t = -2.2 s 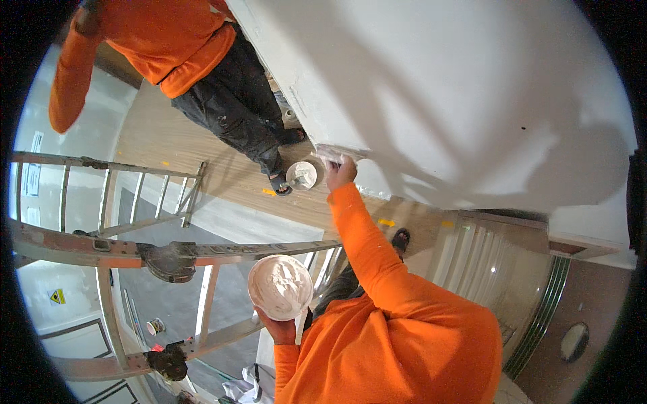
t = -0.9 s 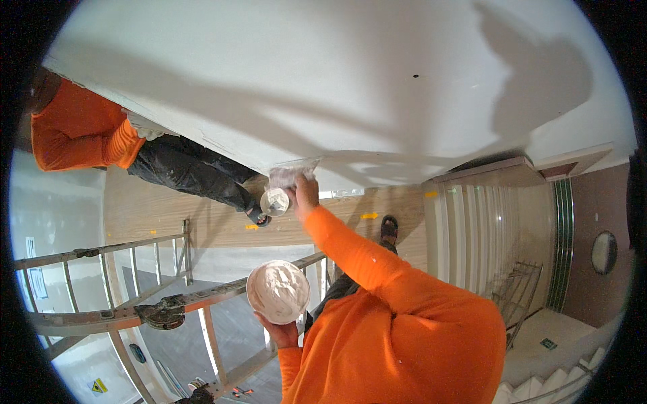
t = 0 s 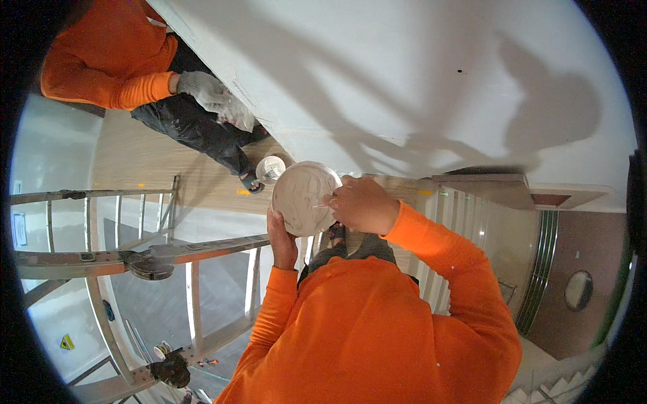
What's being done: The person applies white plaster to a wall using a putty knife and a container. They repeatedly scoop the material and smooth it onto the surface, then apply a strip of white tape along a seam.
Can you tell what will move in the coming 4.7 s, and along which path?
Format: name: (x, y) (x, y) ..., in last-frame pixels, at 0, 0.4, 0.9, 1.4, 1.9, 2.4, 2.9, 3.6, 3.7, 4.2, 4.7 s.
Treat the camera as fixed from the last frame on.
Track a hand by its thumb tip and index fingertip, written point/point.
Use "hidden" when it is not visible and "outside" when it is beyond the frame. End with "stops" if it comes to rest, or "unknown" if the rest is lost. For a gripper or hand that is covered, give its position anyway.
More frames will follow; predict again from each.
round plaster container: (306, 198) (314, 192) (311, 190) (271, 213) (267, 225) (269, 226) (273, 227) (271, 229) (274, 227) stops
red plaster-covered putty knife: (326, 202) (347, 220) (358, 192) (360, 175) (360, 137) (373, 155) (361, 160) (370, 151) (369, 150) (385, 146) (395, 161)
left hand: (274, 212)/(279, 197) (299, 204)/(300, 199) (277, 207)/(290, 193) (238, 232)/(249, 216) (236, 245)/(246, 222) (237, 245)/(247, 222) (241, 244)/(252, 223) (241, 247)/(253, 224) (243, 244)/(255, 221) stops
right hand: (339, 212)/(336, 204) (330, 208)/(333, 203) (370, 173)/(357, 167) (367, 184)/(368, 177) (345, 131)/(356, 133) (381, 162)/(376, 161) (365, 166)/(368, 164) (382, 156)/(379, 156) (381, 157)/(379, 157) (392, 147)/(388, 146) (403, 165)/(401, 164)

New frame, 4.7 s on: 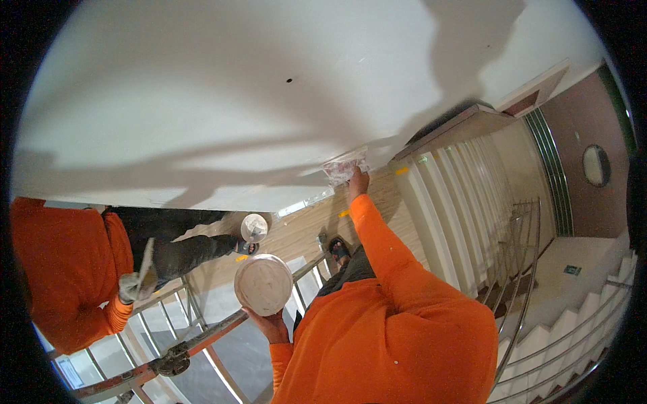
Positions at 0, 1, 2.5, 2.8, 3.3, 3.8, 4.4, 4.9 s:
round plaster container: (263, 285) (265, 281) (287, 270) (311, 284) (357, 354) (369, 305) (384, 270) (369, 248)
red plaster-covered putty knife: (346, 168) (392, 158) (295, 270) (298, 305) (337, 348) (368, 291) (382, 265) (369, 249)
left hand: (241, 310)/(246, 293) (237, 307)/(246, 287) (262, 290)/(268, 273) (287, 301)/(290, 282) (331, 370)/(332, 346) (343, 319)/(345, 308) (373, 279)/(376, 279) (364, 267)/(365, 265)
right hand: (354, 167)/(353, 166) (405, 152)/(405, 155) (318, 252)/(300, 240) (289, 281)/(271, 270) (316, 336)/(304, 334) (373, 279)/(364, 275) (384, 258)/(383, 251) (367, 237)/(370, 236)

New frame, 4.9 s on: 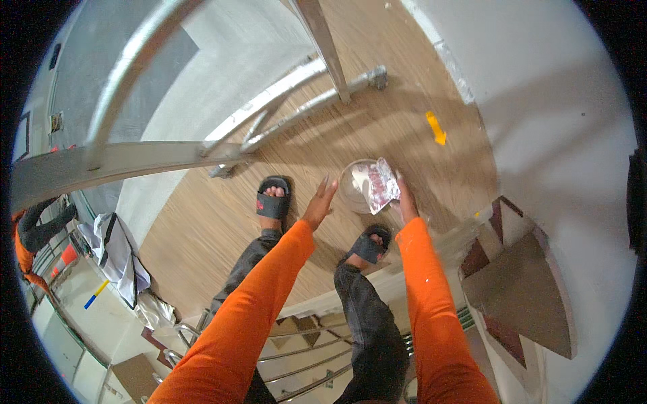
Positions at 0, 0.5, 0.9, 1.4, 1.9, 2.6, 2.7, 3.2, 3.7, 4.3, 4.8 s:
left hand: (337, 185)/(333, 179) (227, 349)/(220, 342) (187, 349)/(194, 350) (49, 230)/(53, 233) (57, 207)/(61, 214) unknown
right hand: (396, 175)/(390, 176) (409, 264)/(415, 257) (341, 300)/(351, 283) unknown

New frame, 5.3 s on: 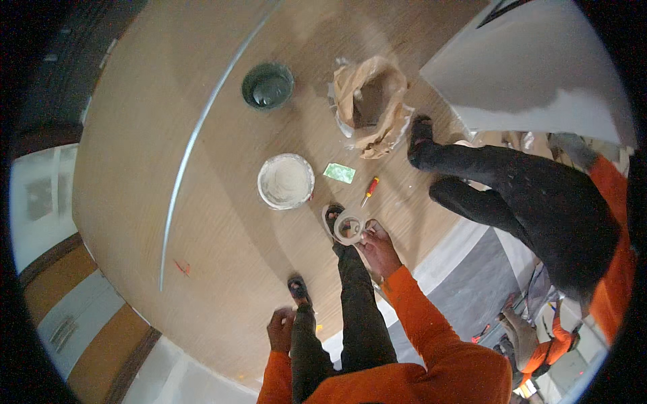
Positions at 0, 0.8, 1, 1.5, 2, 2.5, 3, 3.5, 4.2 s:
roll of white joint tape: (350, 227) outside outside outside outside (538, 386) (575, 337) (598, 286) (619, 208)
left hand: (292, 315)/(289, 313) outside outside outside (480, 402)/(476, 395) (545, 359)/(542, 360) (578, 316)/(575, 316) (599, 266)/(595, 261) (604, 207)/(602, 206)
right hand: (358, 237)/(361, 232) outside outside outside outside (534, 373)/(535, 371) (565, 329)/(567, 325) (590, 277)/(589, 276) (612, 206)/(611, 206)

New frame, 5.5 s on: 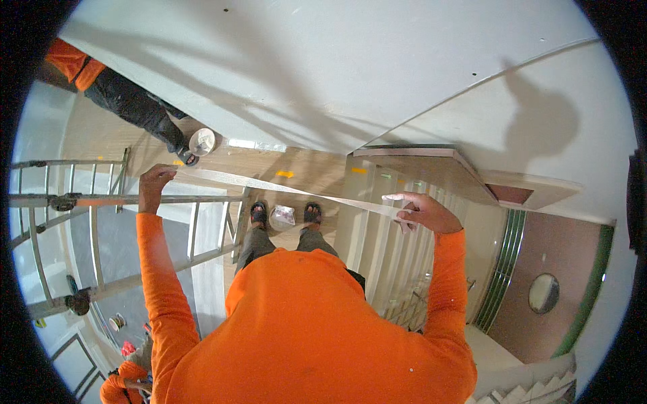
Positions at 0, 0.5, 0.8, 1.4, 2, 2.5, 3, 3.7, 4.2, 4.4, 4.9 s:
roll of white joint tape: (406, 214) (324, 209) (333, 215) (348, 202) (407, 179) (404, 177) (408, 191) (401, 152) (402, 145) (397, 143) (410, 146)
left hand: (171, 174)/(174, 171) (296, 219)/(309, 184) (294, 214)/(296, 211) (268, 197)/(270, 193) (212, 162)/(213, 163) (181, 145)/(185, 145) (158, 133)/(162, 131) (178, 109)/(178, 108) (176, 104)/(175, 104) (178, 103)/(176, 104) (180, 98)/(178, 99)
right hand: (396, 217)/(390, 202) (315, 212)/(323, 206) (317, 227)/(330, 212) (336, 212)/(336, 198) (399, 182)/(402, 177) (396, 178)/(403, 176) (398, 192)/(402, 188) (394, 149)/(398, 149) (392, 141)/(397, 143) (387, 140)/(392, 142) (401, 141)/(406, 142)

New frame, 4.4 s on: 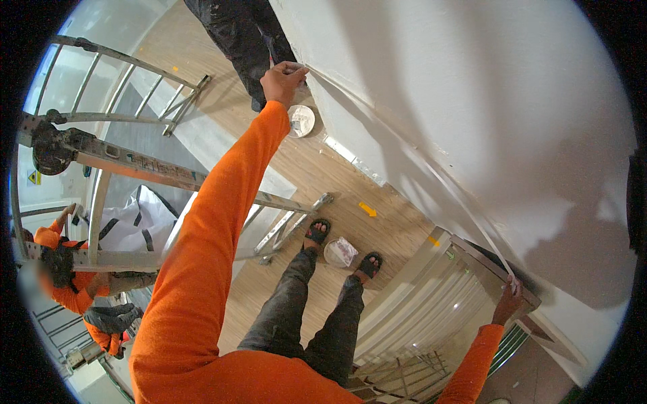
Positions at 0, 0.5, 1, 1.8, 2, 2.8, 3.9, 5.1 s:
left hand: (305, 70)/(302, 68) (311, 64)/(307, 63) (288, 65)/(290, 61) (267, 55)/(270, 50) (273, 56)/(275, 52) (297, 64)/(292, 65) (281, 91)/(288, 87) (512, 279)/(517, 265)
right hand: (511, 279)/(510, 279) (515, 279)/(516, 278) (509, 278)/(514, 274) (518, 272)/(520, 273) (520, 271)/(523, 273) (518, 281)/(526, 272) (514, 269)/(520, 268) (518, 268)/(521, 268)

